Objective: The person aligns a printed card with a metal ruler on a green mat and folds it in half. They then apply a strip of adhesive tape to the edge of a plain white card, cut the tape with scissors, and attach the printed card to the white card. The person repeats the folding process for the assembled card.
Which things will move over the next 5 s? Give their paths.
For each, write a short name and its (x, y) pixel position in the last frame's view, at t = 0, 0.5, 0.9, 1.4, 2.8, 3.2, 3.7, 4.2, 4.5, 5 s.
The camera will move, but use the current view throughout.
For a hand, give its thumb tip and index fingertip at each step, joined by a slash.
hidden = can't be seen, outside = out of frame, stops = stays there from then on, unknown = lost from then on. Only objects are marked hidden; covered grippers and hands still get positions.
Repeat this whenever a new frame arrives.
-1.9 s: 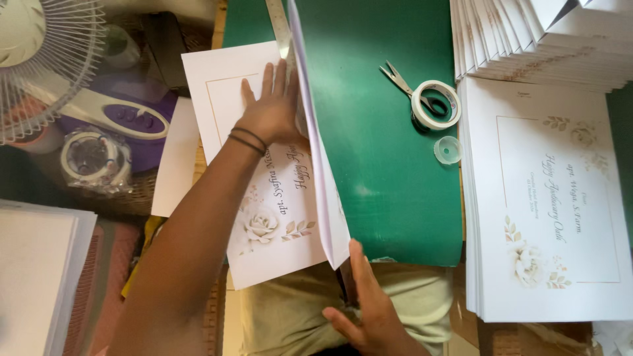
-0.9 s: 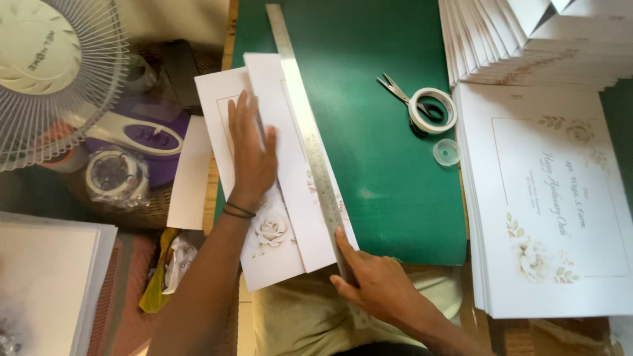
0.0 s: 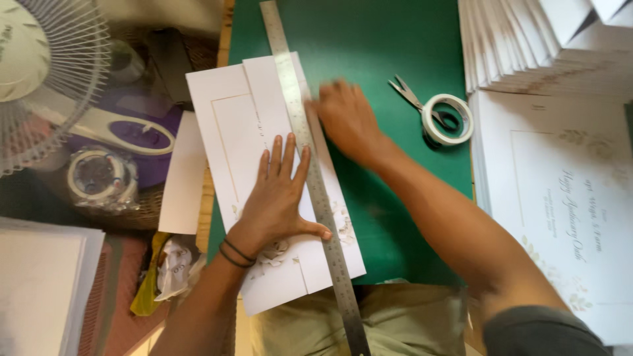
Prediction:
floral printed card: (272, 178) (278, 179) (269, 177) (273, 174) (289, 189) (291, 192) (290, 190) (291, 190) (287, 189) (292, 197)
long metal ruler: (313, 173) (316, 174) (335, 176) (362, 167) (328, 173) (326, 177) (327, 176) (329, 169) stops
small round clear plastic lid: (316, 104) (333, 138) (412, 268) (442, 172) stops
left hand: (331, 243)/(304, 148) (330, 240)/(307, 146) (345, 239)/(328, 154) (327, 280)/(343, 223) (284, 99)/(247, 69) (311, 107)/(290, 65) (310, 110)/(284, 65) (312, 105)/(285, 64) (334, 142)/(296, 86) (335, 199)/(306, 116)
right hand: (316, 110)/(312, 108) (337, 153)/(339, 149) (421, 282)/(412, 254) (387, 312)/(383, 287) (361, 308)/(362, 256) (353, 291)/(360, 257) (355, 297)/(368, 251) (361, 294)/(367, 249) (356, 289)/(367, 251) (399, 335)/(390, 266)

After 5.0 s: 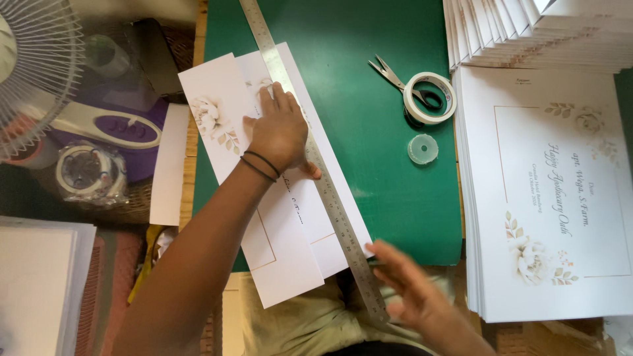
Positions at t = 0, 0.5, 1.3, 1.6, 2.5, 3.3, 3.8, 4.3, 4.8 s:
floral printed card: (277, 183) (275, 181) (277, 181) (276, 170) (270, 179) (268, 176) (269, 174) (260, 183) (270, 167)
long metal ruler: (312, 150) (300, 153) (308, 158) (349, 157) (304, 162) (294, 159) (296, 165) (322, 191) (369, 188)
small round clear plastic lid: (422, 149) (422, 149) (422, 149) (422, 149) (408, 157) (331, 154) (288, 84) (410, 232) (442, 231)
left hand: (318, 182)/(286, 102) (313, 185)/(290, 106) (322, 182)/(284, 92) (325, 172)/(294, 100) (320, 196)/(302, 113) (324, 213)/(297, 130) (322, 212)/(291, 128) (332, 207)/(310, 131) (298, 289)/(290, 247)
right hand: (381, 308)/(375, 244) (323, 106)/(304, 103) (350, 323)/(359, 273) (428, 271)/(422, 245) (405, 177)/(399, 138) (346, 176)/(324, 164) (292, 91)/(296, 90) (404, 273)/(398, 248) (364, 325)/(351, 303)

